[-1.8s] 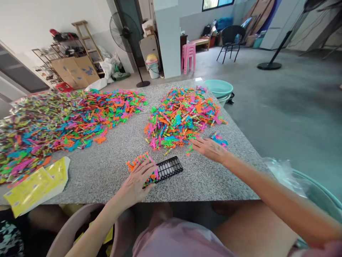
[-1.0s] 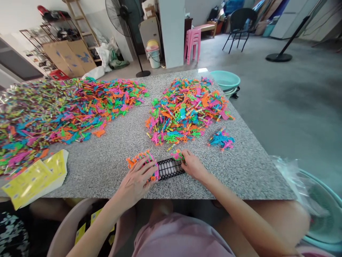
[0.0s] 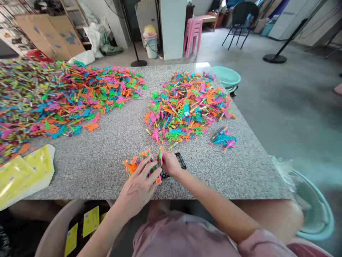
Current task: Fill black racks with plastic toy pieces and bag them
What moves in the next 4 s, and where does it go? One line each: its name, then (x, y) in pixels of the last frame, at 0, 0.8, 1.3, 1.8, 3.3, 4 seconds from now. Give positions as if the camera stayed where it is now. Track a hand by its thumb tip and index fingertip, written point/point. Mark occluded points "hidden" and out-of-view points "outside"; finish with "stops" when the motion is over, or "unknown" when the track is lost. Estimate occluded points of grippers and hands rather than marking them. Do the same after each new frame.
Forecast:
blue toy pieces: hidden hidden (219, 137) (210, 142) (158, 169) (157, 172)
pink and blue toy pieces: (230, 143) (230, 143) (230, 143) (230, 143) (230, 143) (232, 159)
left hand: (158, 178)/(163, 171) (158, 178)/(161, 172) (156, 177)/(158, 169) (156, 179)/(160, 172) (159, 176)/(159, 163) (156, 181)/(160, 170)
right hand: (159, 161)/(155, 156) (153, 158)/(149, 158) (221, 136)/(214, 133) (209, 150)/(208, 151) (184, 164)/(182, 157) (233, 149)/(227, 152)

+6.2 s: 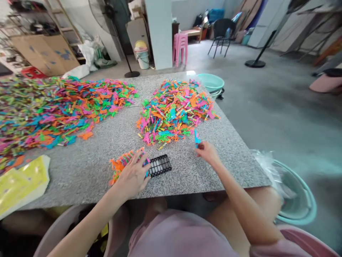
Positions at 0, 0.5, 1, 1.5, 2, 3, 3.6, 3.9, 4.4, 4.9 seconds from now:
black plastic rack: (149, 168) (145, 170) (145, 170) (144, 171) (146, 169) (145, 170) (141, 172) (139, 172) (146, 170) (141, 171)
blue and pink toy pieces: (197, 138) (156, 167) (150, 166) (148, 168) hidden hidden hidden hidden hidden hidden
green and blue toy pieces: hidden hidden hidden hidden (166, 140) (192, 148) (150, 159) (144, 159) (142, 156) hidden
green toy pieces: hidden hidden hidden hidden hidden (201, 167) (201, 167) (201, 167) (213, 169) (166, 166)
left hand: (148, 176)/(149, 169) (147, 178)/(150, 169) (147, 177)/(149, 162) (149, 176)/(149, 160) (151, 174)/(151, 170) (148, 176)/(149, 170) (146, 175)/(148, 170) (146, 175)/(151, 170) (148, 175)/(148, 170) (148, 178)/(147, 165)
right hand: (193, 152)/(193, 151) (154, 175)/(154, 173) (151, 177)/(151, 171) (154, 181)/(150, 173) (176, 143)/(171, 141) (189, 157)/(190, 156) (149, 163)/(145, 159) (146, 162)/(142, 158) (196, 173)/(200, 172) (166, 176)/(168, 176)

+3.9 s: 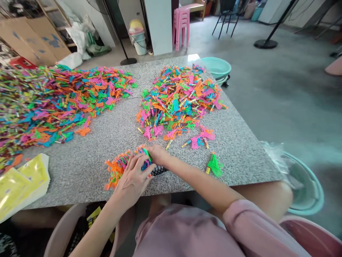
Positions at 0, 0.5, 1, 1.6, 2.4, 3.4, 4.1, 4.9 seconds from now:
black plastic rack: (142, 171) (149, 168) (144, 169) (142, 166) (144, 171) (140, 172) (145, 169) (142, 171)
green toy pieces: (214, 166) (225, 169) (173, 170) (147, 171) (150, 186) (147, 172) hidden hidden
pink and blue toy pieces: (194, 143) (194, 143) (194, 143) (194, 143) (197, 145) (155, 156) (147, 156) hidden
pink and orange toy pieces: (206, 134) (206, 134) (206, 134) (206, 134) (206, 134) (206, 134) (206, 134) (161, 168)
left hand: (150, 173)/(154, 168) (151, 173)/(151, 167) (151, 176)/(150, 163) (147, 172)/(148, 158) (152, 174)/(150, 169) (151, 177)/(152, 170) (153, 176)/(153, 169) (150, 175)/(154, 162)
right hand: (149, 158)/(144, 154) (201, 169)/(206, 167) (171, 173)/(172, 172) (154, 171)/(152, 167) (189, 155)/(187, 154) (153, 160)/(151, 157) (186, 143)/(189, 138) (159, 174)/(158, 171)

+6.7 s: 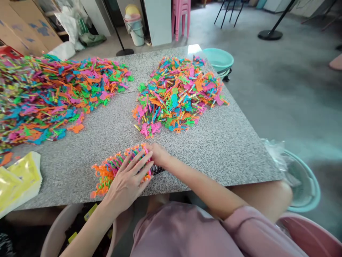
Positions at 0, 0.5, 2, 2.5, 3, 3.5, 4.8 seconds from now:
blue and orange toy pieces: hidden (174, 141) (151, 171) (150, 173) (151, 173) (151, 172) hidden
pink and blue toy pieces: hidden hidden hidden hidden (188, 134) (189, 136) (150, 151)
right hand: (145, 157)/(143, 154) (182, 149)/(180, 146) (157, 172)/(154, 168) (180, 129)/(179, 127) (208, 138)/(207, 133) (197, 146)/(193, 146) (150, 158)/(146, 152)

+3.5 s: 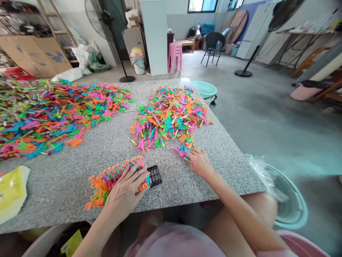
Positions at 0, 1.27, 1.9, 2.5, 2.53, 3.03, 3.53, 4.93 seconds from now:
pink and blue toy pieces: (182, 151) (145, 164) hidden hidden hidden hidden hidden hidden
blue and orange toy pieces: (186, 141) (186, 141) (186, 141) (188, 147) (188, 148) (164, 169) (148, 183) hidden
green and orange toy pieces: hidden (199, 156) (199, 156) (199, 156) (199, 156) (199, 156) (199, 156) (149, 165)
right hand: (188, 160)/(185, 159) (145, 171)/(141, 166) unknown

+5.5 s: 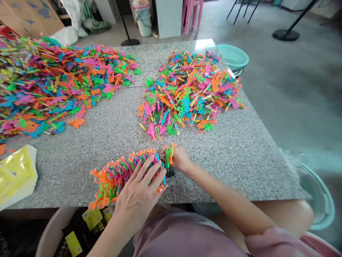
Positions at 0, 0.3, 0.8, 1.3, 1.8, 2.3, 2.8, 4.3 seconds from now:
black plastic rack: (140, 178) (138, 180) (141, 180) (141, 180) (141, 182) (138, 185) (136, 182) (132, 188)
green and orange toy pieces: (169, 156) (157, 154) hidden hidden hidden hidden hidden hidden
orange and green toy pieces: (206, 125) (206, 125) (206, 125) (206, 125) (206, 125) (208, 134) (165, 156) hidden
pink and green toy pieces: hidden hidden hidden hidden hidden hidden (214, 141) (160, 154)
left hand: (161, 184)/(166, 172) (161, 181)/(170, 168) (162, 182)/(167, 170) (162, 182)/(164, 167) (161, 178)/(162, 165) (161, 176)/(162, 161) (160, 175)/(159, 159) (157, 184)/(161, 175)
right hand: (163, 160)/(160, 157) (157, 160)/(154, 160) (204, 130)/(199, 127) (159, 160)/(150, 159) (166, 151)/(162, 149) (206, 152)/(204, 153) (166, 170)/(165, 170) (156, 160)/(153, 156)

